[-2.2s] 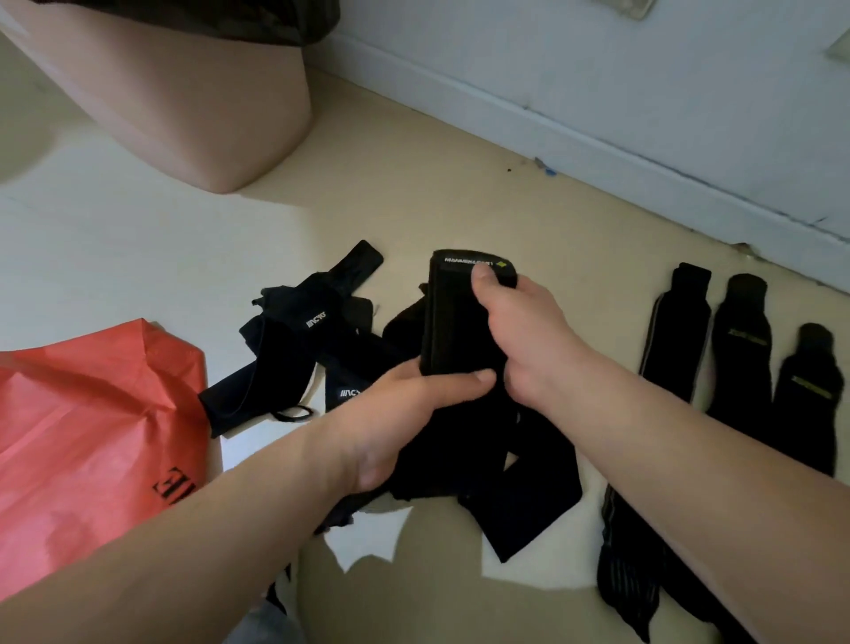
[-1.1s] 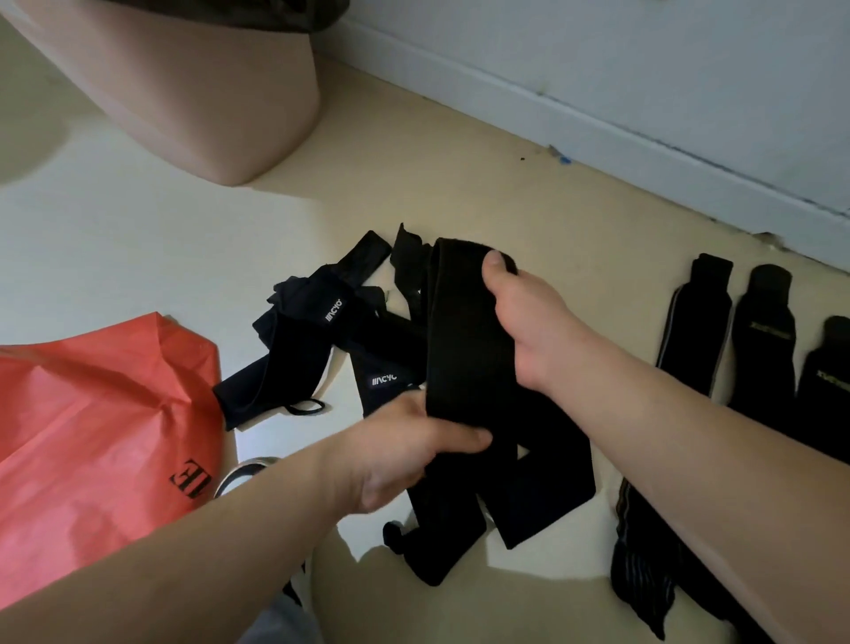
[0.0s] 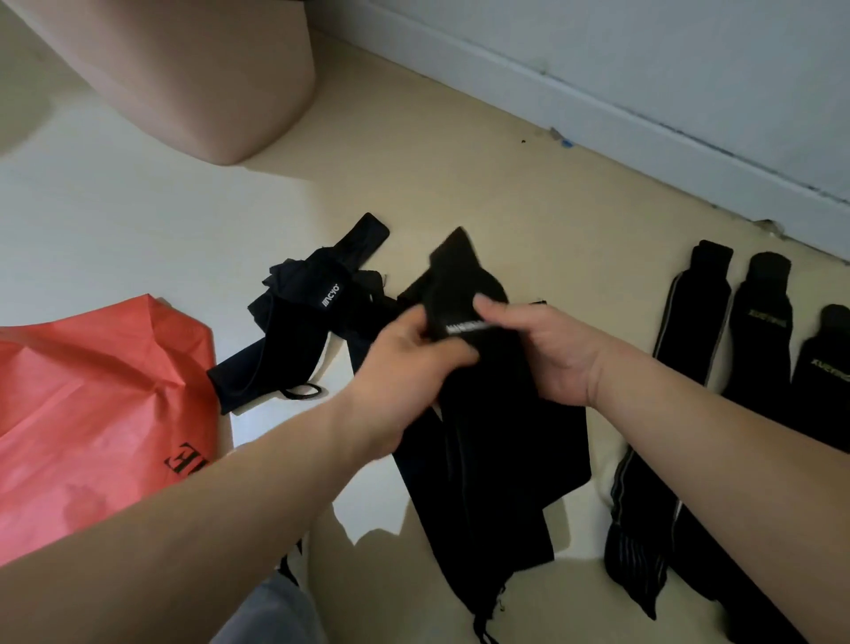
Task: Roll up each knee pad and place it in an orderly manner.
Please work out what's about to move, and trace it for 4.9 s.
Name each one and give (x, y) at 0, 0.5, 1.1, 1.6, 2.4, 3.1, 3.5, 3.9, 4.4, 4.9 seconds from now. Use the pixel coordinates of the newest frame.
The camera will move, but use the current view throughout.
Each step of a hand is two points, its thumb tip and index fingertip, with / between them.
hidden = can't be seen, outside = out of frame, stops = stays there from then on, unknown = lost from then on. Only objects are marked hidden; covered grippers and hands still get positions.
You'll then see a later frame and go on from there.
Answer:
black knee wraps with yellow cross logo: (489, 432) (528, 452) (580, 455) (645, 425) (638, 408) (621, 431) (606, 401) stops
black XTEP knee wrap: (560, 445) (560, 445) (560, 445) (560, 445) (560, 445) (560, 445) (560, 445) (607, 413) (656, 411) (536, 399)
left hand: (467, 355)/(473, 327) (450, 339)/(482, 314) (599, 413)/(592, 414) (633, 418)/(640, 386) (648, 424)/(639, 396) (597, 514)/(590, 507) (550, 490)/(556, 453) (537, 389)/(512, 407) (555, 379)/(559, 372) (459, 409)/(480, 356)
right hand: (467, 322)/(443, 341) (497, 343)/(465, 338) (581, 298)/(564, 311) (655, 352)/(642, 310) (614, 374)/(606, 405) (620, 381)/(653, 363) (572, 396)/(588, 350) (585, 397)/(576, 360) (591, 394)/(603, 346) (506, 313)/(489, 368)

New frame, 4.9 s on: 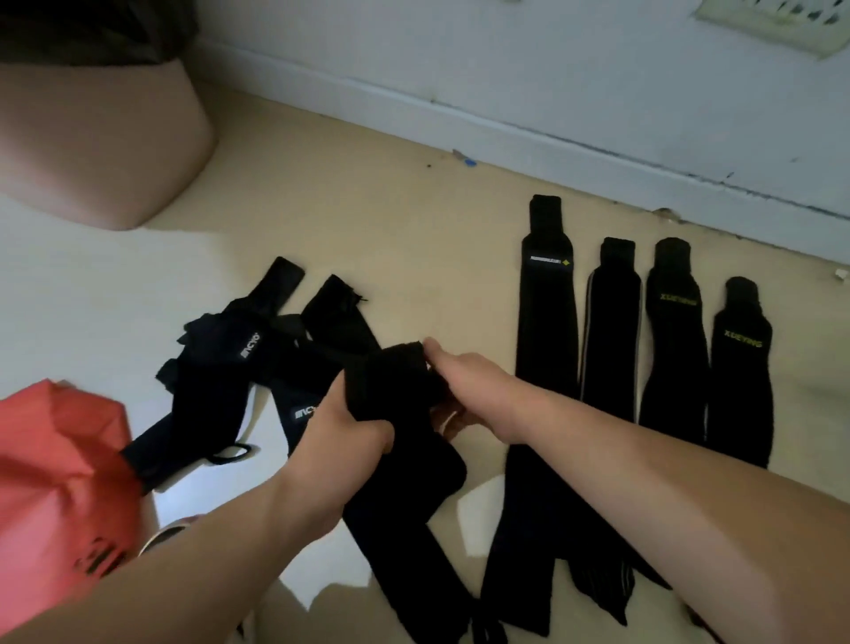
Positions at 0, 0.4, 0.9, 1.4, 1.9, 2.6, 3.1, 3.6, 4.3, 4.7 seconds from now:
black XTEP knee wrap: (412, 438) (323, 466) (298, 448) (276, 448) (311, 462) (316, 441) (259, 458) stops
black XTEP knee wrap: (206, 398) (206, 398) (206, 398) (206, 398) (206, 398) (206, 398) (178, 391) (165, 393) stops
black INCYO knee wrap: (372, 524) (372, 524) (372, 524) (372, 524) (356, 495) (330, 532) (328, 541) (320, 547) (297, 540) (271, 553)
black INCYO knee wrap: (312, 361) (312, 361) (312, 361) (312, 361) (312, 361) (312, 361) (312, 361) (343, 409) (332, 461) (335, 483)
left hand: (380, 447)/(394, 388) (355, 541)/(372, 523) (335, 455)/(343, 437) (295, 387)/(305, 382) (307, 378)/(315, 380) (236, 412)/(227, 409) (207, 411)/(155, 387) (291, 482)/(243, 463) (282, 482)/(295, 461) (238, 479)/(265, 461)
right hand: (421, 338)/(416, 396) (360, 371)/(345, 347) (351, 394)/(327, 384) (325, 378)/(313, 367) (364, 380)/(362, 384) (364, 355)/(359, 309) (342, 410)/(371, 389) (316, 396)/(342, 388) (307, 469)/(339, 464) (356, 508)/(323, 511)

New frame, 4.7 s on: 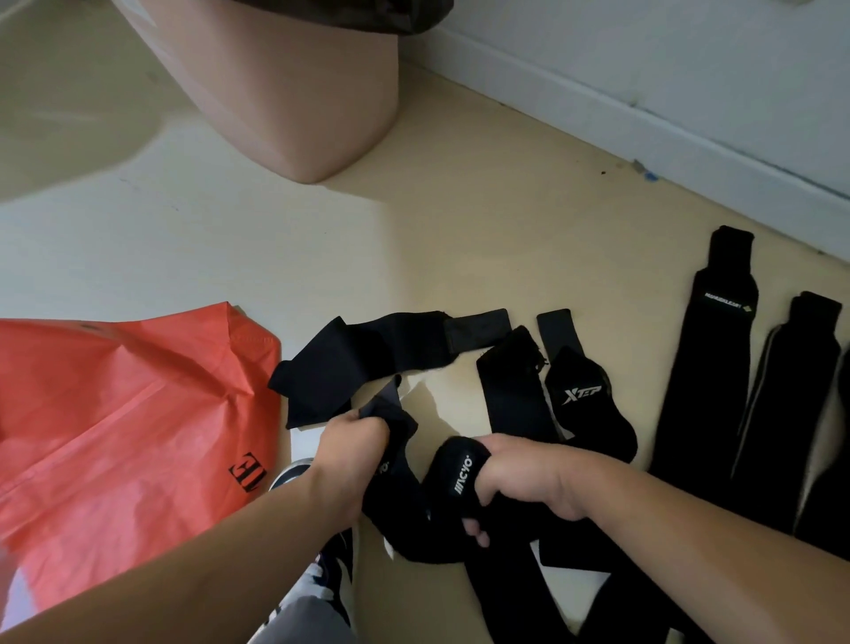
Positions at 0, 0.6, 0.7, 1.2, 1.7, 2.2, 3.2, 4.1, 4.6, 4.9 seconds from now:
black XTEP knee wrap: (587, 445) (587, 445) (587, 445) (600, 459) (591, 431) (591, 434) (615, 439) (631, 443) (640, 421) (627, 386)
black XTEP knee wrap: (372, 348) (372, 348) (385, 342) (377, 363) (433, 382) (430, 380) (400, 341) (449, 274) (506, 392) (518, 392)
black INCYO knee wrap: (418, 524) (443, 523) (451, 527) stops
black INCYO knee wrap: (491, 478) (520, 466) (525, 470) stops
left hand: (374, 439)/(396, 430) (407, 432)/(413, 417) (401, 383)/(405, 355) (424, 375)/(406, 354) (463, 445)/(484, 390) (467, 447)/(496, 383) (398, 375)/(420, 331) (423, 240)/(437, 263) (564, 354)/(523, 386) (553, 348)/(515, 314)
right hand: (486, 505)/(450, 497) (477, 403)/(482, 410) (499, 371)/(502, 385) (549, 393)/(593, 371) (554, 332)/(557, 337) (559, 360)/(557, 349) (563, 343)/(556, 347) (543, 345)/(539, 350) (538, 321)/(524, 319) (549, 312)/(538, 310)

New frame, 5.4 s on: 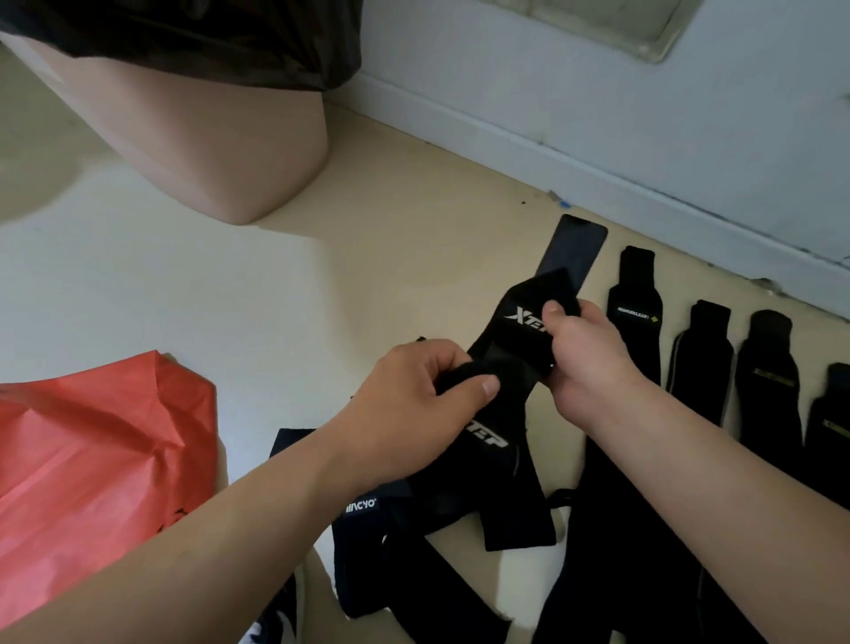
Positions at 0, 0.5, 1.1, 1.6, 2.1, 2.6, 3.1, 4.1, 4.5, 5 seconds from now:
black XTEP knee wrap: (521, 359) (493, 355) (481, 385) (460, 422) (459, 426) (474, 401) (514, 410) (530, 462) (513, 430) (499, 428)
black XTEP knee wrap: (465, 445) (461, 434) (475, 431) (440, 429) (437, 426) (469, 401) (509, 410) (527, 462) (510, 430) (497, 428)
left hand: (487, 379)/(468, 400) (457, 359)/(471, 372) (462, 362)/(482, 369) (435, 306)/(446, 309) (424, 286)/(438, 287) (495, 383)/(491, 383) (535, 391)/(532, 385) (544, 520)/(543, 503) (544, 482)/(539, 472) (534, 500)/(523, 483)
right hand: (542, 302)/(537, 293) (497, 311)/(490, 305) (464, 329)/(458, 325) (459, 342)/(426, 342) (447, 332)/(421, 345) (511, 262)/(480, 276) (552, 251)/(517, 279) (532, 392)/(525, 393) (580, 307)/(596, 310) (503, 418)/(501, 437)

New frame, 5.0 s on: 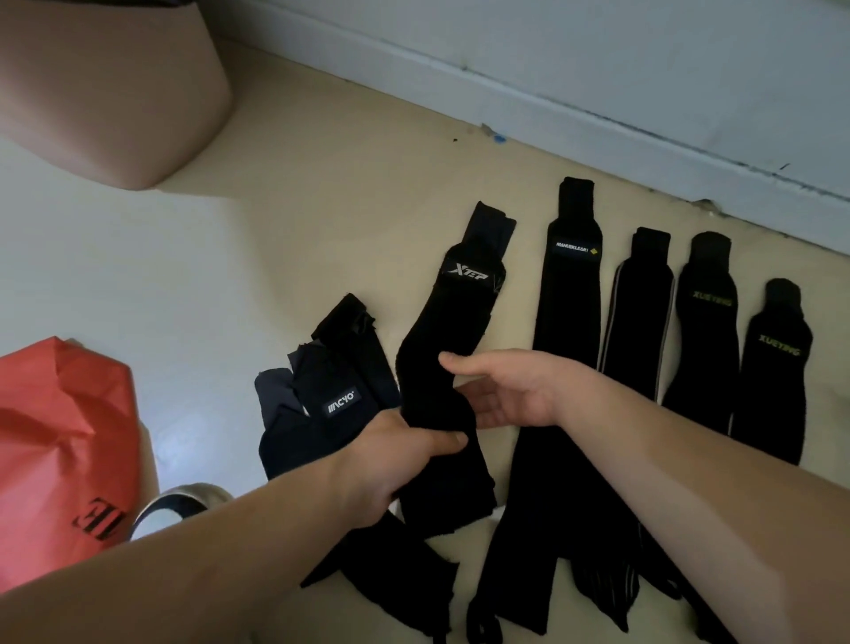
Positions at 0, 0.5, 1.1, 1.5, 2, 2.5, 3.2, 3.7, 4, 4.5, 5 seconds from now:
black XTEP knee wrap: (436, 378) (468, 364) (462, 544) stops
black XTEP knee wrap: (433, 378) (468, 364) (462, 544) stops
black INCYO knee wrap: (352, 544) (352, 544) (352, 544) (341, 520) (349, 517) (338, 477) outside outside (501, 517) (491, 586) (478, 385)
black INCYO knee wrap: (352, 409) (352, 409) (352, 409) (342, 437) (334, 454) (342, 505) hidden hidden hidden hidden hidden
left hand: (466, 445)/(458, 429) (475, 453)/(478, 442) (370, 406)/(388, 404) (307, 447)/(262, 460) (296, 470)/(292, 466) (313, 404)/(335, 348) unknown
right hand: (434, 366)/(439, 387) (507, 312)/(513, 309) (435, 387)/(450, 372) (340, 413)/(359, 396) (327, 405)/(340, 404) (399, 317)/(370, 298) unknown

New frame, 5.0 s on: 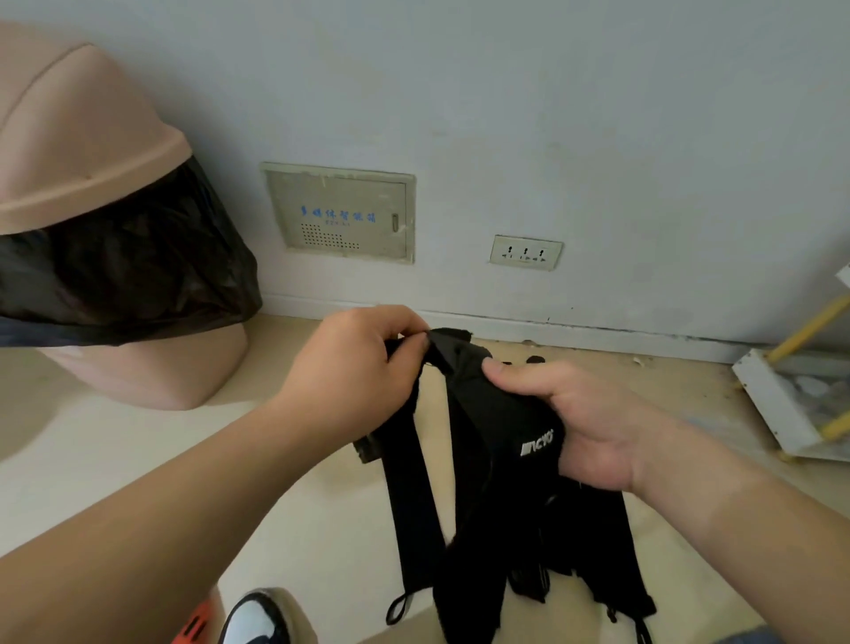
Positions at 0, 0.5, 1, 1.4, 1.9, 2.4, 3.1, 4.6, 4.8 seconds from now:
black INCYO knee wrap: (385, 418) (401, 452) (456, 474) (444, 443) (457, 461) (459, 473) (450, 460) (479, 439) (449, 415)
black INCYO knee wrap: (502, 478) (506, 455) (494, 453) (470, 442) (470, 461) (469, 472) (459, 459) (486, 438) (457, 413)
left hand: (417, 336)/(426, 349) (415, 324)/(416, 342) (445, 362)/(447, 363) (440, 346)/(446, 335) (451, 343)/(430, 348) (432, 332)/(435, 334) (432, 333)/(459, 375) (461, 398)/(485, 399) (434, 360)/(454, 373)
right hand: (476, 379)/(448, 399) (508, 351)/(495, 327) (484, 337)/(455, 338) (485, 331)/(437, 322) (464, 345)/(441, 327) (447, 386)/(419, 367) (478, 333)/(452, 334) (476, 324)/(465, 347) (466, 334)/(436, 370)

